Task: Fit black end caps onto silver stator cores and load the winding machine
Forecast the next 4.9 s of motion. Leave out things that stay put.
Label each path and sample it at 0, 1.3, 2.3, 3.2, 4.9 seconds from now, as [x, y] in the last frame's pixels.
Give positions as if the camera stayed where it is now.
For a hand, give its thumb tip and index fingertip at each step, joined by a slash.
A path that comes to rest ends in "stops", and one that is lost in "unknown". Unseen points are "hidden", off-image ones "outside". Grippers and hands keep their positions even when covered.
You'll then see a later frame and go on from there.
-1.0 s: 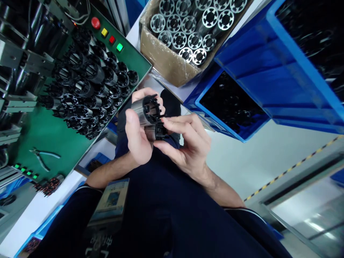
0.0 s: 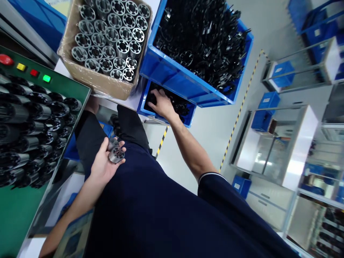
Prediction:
pair of silver stator cores: [114, 150] [103, 155] [88, 147] [81, 148] [82, 145]
pair of black end caps: hidden [113, 149] [108, 138] [101, 152] [88, 156]
left hand: [109, 139]/[117, 139] [93, 144]/[113, 136] [69, 127]/[92, 131] [43, 139]/[89, 129] [37, 130]/[87, 128]
right hand: [151, 103]/[150, 95] [112, 144]/[105, 143] [116, 151]/[107, 133] [101, 167]/[102, 148] [96, 169]/[78, 150]

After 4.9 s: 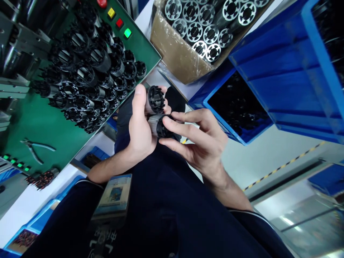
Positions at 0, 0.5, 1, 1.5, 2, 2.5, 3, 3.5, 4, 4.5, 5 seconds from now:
pair of silver stator cores: [155, 112] [158, 119] [161, 127] [55, 91] [64, 84] [38, 92] hidden hidden hidden hidden hidden
pair of silver stator cores: hidden hidden hidden hidden hidden hidden hidden hidden outside [157, 125] [160, 125]
pair of black end caps: [164, 127] [163, 121] [152, 128] [54, 90] [64, 83] hidden hidden hidden hidden hidden hidden
right hand: [161, 142]/[166, 116] [171, 137]/[162, 121] [207, 124]/[204, 76] [161, 134]/[156, 124] [148, 145]/[140, 137] [163, 136]/[155, 126] outside outside outside outside outside

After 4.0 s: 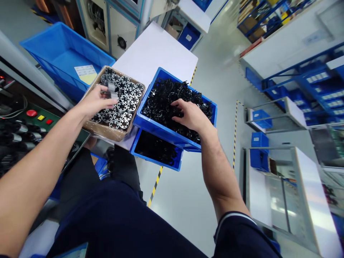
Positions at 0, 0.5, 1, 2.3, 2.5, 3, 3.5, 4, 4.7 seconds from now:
pair of silver stator cores: [110, 91] [93, 195] [90, 196] [74, 195] [65, 202] [66, 200] [73, 202] [80, 201] [86, 197]
pair of black pronged end caps: hidden [178, 105] [174, 107] [86, 187] [76, 197] [87, 193] [87, 203] [92, 196] hidden
left hand: [119, 100]/[111, 93] [93, 178]/[100, 180] [91, 182]/[104, 179] [51, 182]/[86, 169] [45, 192]/[79, 182] [55, 198]/[82, 179] [68, 204]/[91, 178] [79, 191]/[94, 180] [77, 174]/[92, 176]
right hand: [173, 118]/[170, 108] [174, 111]/[170, 103] [171, 112]/[168, 107] [80, 200]/[76, 191] [72, 210]/[59, 189] [72, 217]/[77, 177] [74, 226]/[77, 193] [83, 210]/[79, 186] [96, 191]/[104, 203]

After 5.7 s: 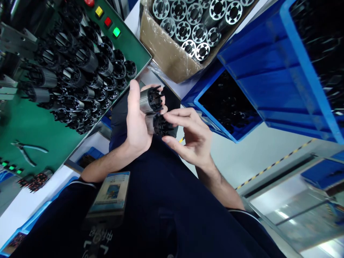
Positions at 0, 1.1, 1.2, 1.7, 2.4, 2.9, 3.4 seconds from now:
pair of silver stator cores: [150, 112] [156, 116] [156, 117] [157, 118] [151, 117] [147, 112] [143, 108]
pair of black pronged end caps: [162, 125] [164, 126] [164, 127] [164, 121] [159, 122] [154, 120] [151, 116]
left hand: [128, 75]/[157, 91] [141, 75]/[164, 98] [140, 75]/[164, 97] [151, 91]/[165, 102] [136, 89]/[153, 96] [133, 83]/[154, 98] [120, 70]/[150, 92]
right hand: [162, 138]/[163, 115] [160, 142]/[162, 127] [158, 138]/[160, 124] [161, 133]/[163, 124] [157, 128]/[161, 122] [157, 130]/[155, 124] [153, 133]/[149, 126]

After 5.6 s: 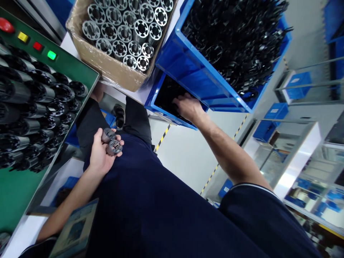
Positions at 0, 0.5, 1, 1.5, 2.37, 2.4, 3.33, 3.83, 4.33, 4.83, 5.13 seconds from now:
pair of silver stator cores: [111, 142] [117, 141] [114, 149] [113, 148] [107, 138] [107, 138] [110, 138] [106, 131] [72, 152] outside outside
pair of black end caps: hidden [172, 114] [129, 147] [126, 148] [137, 139] [137, 141] [121, 146] [104, 146] [63, 159] outside outside
left hand: [101, 128]/[114, 131] [106, 117]/[123, 129] [104, 134]/[116, 127] [109, 132]/[118, 132] [99, 116]/[111, 122] [97, 115]/[111, 122] [95, 107]/[119, 126] [75, 101]/[116, 113] [92, 161]/[76, 141] [15, 137]/outside [17, 135]/outside
right hand: [179, 106]/[173, 103] [169, 116]/[166, 102] [126, 144]/[120, 141] [123, 147]/[120, 141] [133, 141]/[131, 137] [132, 142]/[133, 138] [122, 161]/[115, 151] [123, 172]/[101, 150] [108, 148]/[94, 114] [110, 163]/[100, 157] [113, 164]/[104, 160]

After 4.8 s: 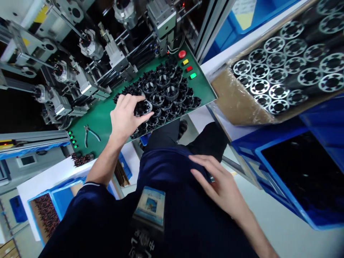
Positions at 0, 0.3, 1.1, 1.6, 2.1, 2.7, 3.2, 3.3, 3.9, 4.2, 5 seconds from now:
pair of silver stator cores: [143, 108] [143, 108] [134, 116] [133, 114] hidden hidden hidden hidden hidden hidden hidden
pair of silver stator cores: hidden hidden hidden hidden hidden hidden [333, 63] [287, 99] [249, 156] [242, 160] [252, 162]
pair of black end caps: [143, 108] [143, 108] [134, 115] [133, 113] hidden hidden hidden hidden hidden hidden hidden
pair of black pronged end caps: hidden hidden hidden hidden hidden hidden outside outside outside [295, 186] [296, 192]
left hand: [154, 111]/[142, 100] [154, 111]/[141, 100] [142, 119]/[128, 105] [144, 119]/[130, 106] [149, 108]/[123, 81] [305, 78]/[331, 52] [340, 85]/[324, 68] [320, 98]/[290, 90] [269, 126]/[259, 139] [251, 141]/[268, 137] [265, 159]/[276, 146]
right hand: [193, 170]/[187, 159] [189, 171]/[182, 162] [188, 172]/[180, 161] [183, 173]/[176, 161] outside outside outside outside outside/[341, 160] [265, 176]/[272, 155] [248, 184]/[298, 160]

